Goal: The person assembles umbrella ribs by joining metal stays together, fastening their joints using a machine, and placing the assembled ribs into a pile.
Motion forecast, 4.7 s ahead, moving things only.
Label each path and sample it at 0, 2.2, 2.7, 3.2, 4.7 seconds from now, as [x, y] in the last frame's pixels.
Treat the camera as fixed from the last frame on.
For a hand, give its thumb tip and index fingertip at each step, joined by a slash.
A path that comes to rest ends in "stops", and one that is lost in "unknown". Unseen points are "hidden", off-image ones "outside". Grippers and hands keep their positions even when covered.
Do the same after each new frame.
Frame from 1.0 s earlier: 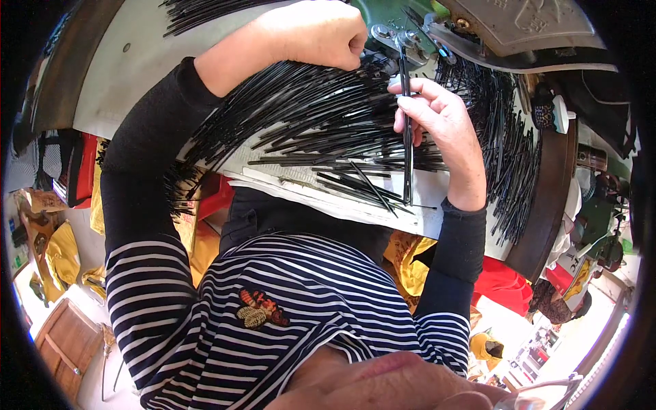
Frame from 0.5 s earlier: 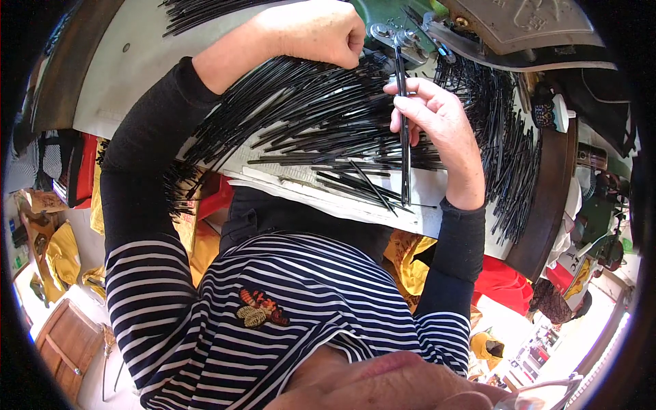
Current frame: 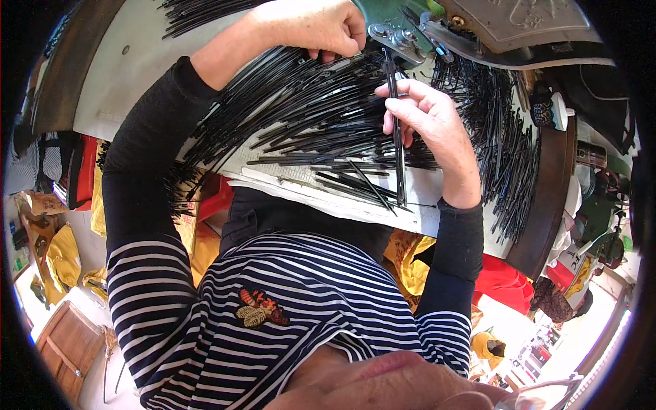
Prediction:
folded black umbrella rib assembly: [397, 128] [398, 125] [401, 121] [402, 117] [411, 115]
thin black metal stay: hidden [302, 50] [313, 55] [319, 63] [336, 79]
left hand: [356, 49]/[349, 50] [372, 53]/[381, 43] [387, 33]/[397, 33] [399, 36]/[405, 34] [412, 29]/[401, 44]
right hand: [391, 102]/[379, 93] [395, 99]/[381, 92] [400, 93]/[386, 86] [404, 87]/[389, 80] [416, 70]/[410, 68]

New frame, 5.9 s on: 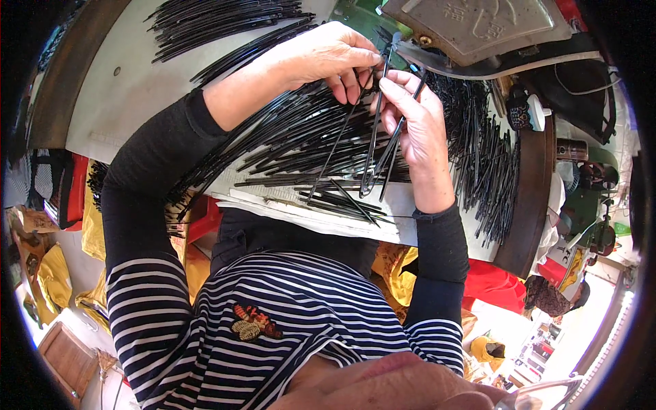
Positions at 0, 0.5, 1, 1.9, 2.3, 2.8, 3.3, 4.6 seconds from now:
folded black umbrella rib assembly: [381, 129] [382, 126] [382, 127] [441, 141] hidden hidden hidden hidden
folded black umbrella rib assembly: hidden hidden hidden hidden hidden hidden [336, 98] [320, 77]
short black stay with wire link: hidden hidden hidden [398, 117] [398, 117] [397, 104] [407, 111] [392, 98]
left hand: [387, 60]/[372, 78] [388, 60]/[371, 76] [387, 59]/[368, 76] [381, 70]/[372, 89] [363, 135]/[355, 114] [360, 116]/[350, 107] [362, 92]/[360, 88] [367, 64]/[369, 68]
right hand: [388, 82]/[383, 79] [388, 81]/[383, 78] [387, 78]/[381, 78] [437, 98]/[426, 97] [462, 129]/[467, 114] [412, 112]/[414, 108] [416, 102]/[419, 97] [392, 92]/[383, 86]

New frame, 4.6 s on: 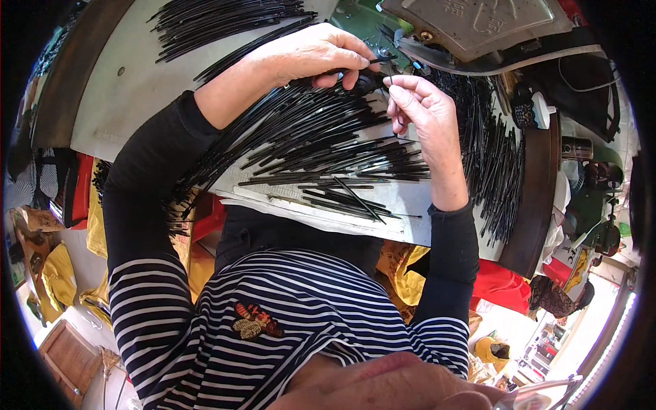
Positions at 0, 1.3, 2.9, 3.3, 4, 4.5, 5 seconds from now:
folded black umbrella rib assembly: [323, 75] [327, 83] [318, 66] [318, 68] [312, 79] [355, 79] [361, 77]
short black stay with wire link: [395, 94] [387, 100] [395, 130] [397, 134] [361, 107] hidden hidden
left hand: [369, 61]/[372, 66] [382, 84]/[369, 86] [364, 61]/[358, 45] [361, 60]/[357, 48] [376, 65]/[364, 64] [366, 84]/[347, 88] [374, 84]/[353, 89]
right hand: [395, 89]/[385, 83] [433, 77]/[424, 70] [389, 84]/[372, 79] [386, 85]/[371, 81] [359, 111]/[343, 107] [392, 91]/[383, 87] [416, 79]/[398, 73]

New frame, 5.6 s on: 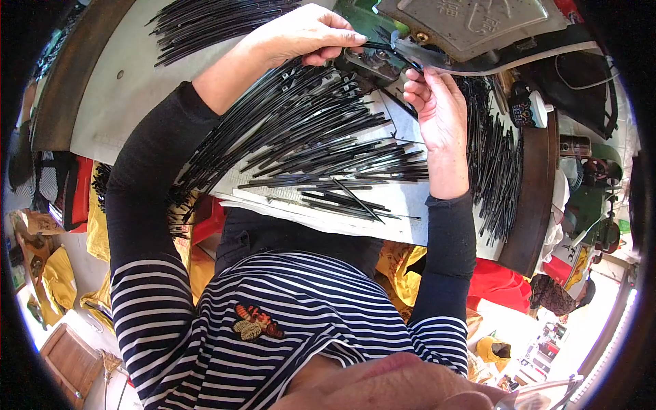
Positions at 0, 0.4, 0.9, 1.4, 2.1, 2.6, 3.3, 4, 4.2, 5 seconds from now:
folded black umbrella rib assembly: [371, 45] [378, 49] [375, 49] [397, 63] [390, 112] [376, 135] [377, 131] stops
thin black metal stay: hidden hidden hidden hidden hidden [295, 68] [306, 69] [309, 86] [308, 86] [319, 109]
left hand: [365, 41]/[354, 53] [371, 45]/[360, 55] [363, 43]/[353, 53] [363, 41]/[354, 53] [330, 68]/[326, 59] [359, 63]/[362, 57] [378, 56]/[381, 53] [383, 51]/[373, 54] [385, 51]/[369, 63] [388, 58]/[368, 76]

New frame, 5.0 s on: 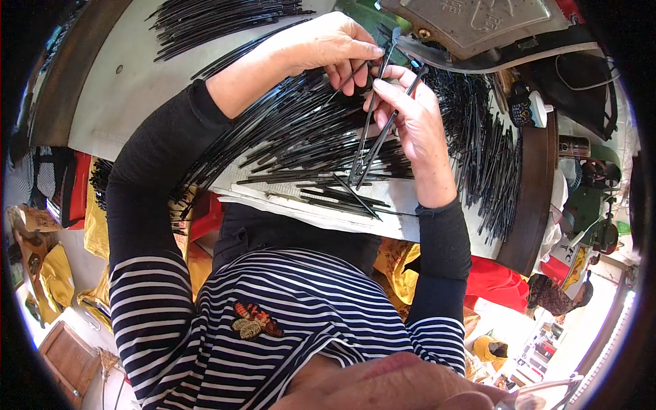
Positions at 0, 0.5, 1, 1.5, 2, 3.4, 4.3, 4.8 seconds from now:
folded black umbrella rib assembly: [375, 123] [377, 122] [375, 119] [385, 123] [375, 105] [344, 108] [334, 115] [333, 117]
thin black metal stay: [320, 105] [320, 105] [320, 109] [341, 130] hidden hidden hidden hidden
metal pincer pliers: hidden hidden hidden hidden hidden [492, 77] [454, 147] [424, 140]
left hand: [389, 55]/[369, 72] [388, 53]/[371, 68] [388, 52]/[372, 68] [389, 55]/[374, 68] [366, 57]/[355, 72] [382, 100]/[370, 104] [389, 103]/[383, 108] [391, 104]/[385, 109]
right hand: [382, 81]/[375, 76] [382, 81]/[374, 76] [383, 80]/[375, 76] [388, 84]/[380, 79] [369, 110]/[353, 121] [487, 90]/[494, 88] [479, 173]/[473, 161] [446, 163]/[446, 152]

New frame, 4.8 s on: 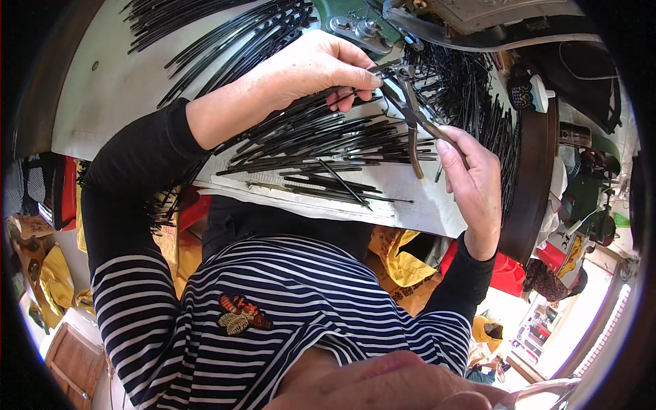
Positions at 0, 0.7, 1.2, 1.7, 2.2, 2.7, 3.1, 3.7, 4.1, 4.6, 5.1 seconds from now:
folded black umbrella rib assembly: [318, 97] [324, 93] [323, 80] [320, 71] [321, 83] [324, 87] [324, 102] [359, 105] [363, 108] [376, 113] [380, 107]
metal pincer pliers: [418, 121] [405, 125] [390, 110] [399, 103] [488, 104] [498, 66] hidden hidden hidden hidden hidden
left hand: [382, 82]/[374, 87] [374, 81]/[369, 83] [351, 70]/[359, 62] [347, 60]/[350, 52] [368, 70]/[363, 71] [375, 71]/[362, 86] [368, 46]/[365, 60] [372, 43]/[382, 52] [366, 41]/[367, 45] [366, 41]/[368, 48] [369, 34]/[364, 47]
right hand: [443, 146]/[442, 134] [412, 161]/[428, 125] [406, 158]/[412, 142] [414, 143]/[419, 131] [491, 129]/[490, 123] [488, 77]/[499, 81] [425, 94]/[408, 99] [373, 78]/[354, 83] [365, 85]/[360, 90] [374, 78]/[367, 80] [378, 66]/[370, 68]

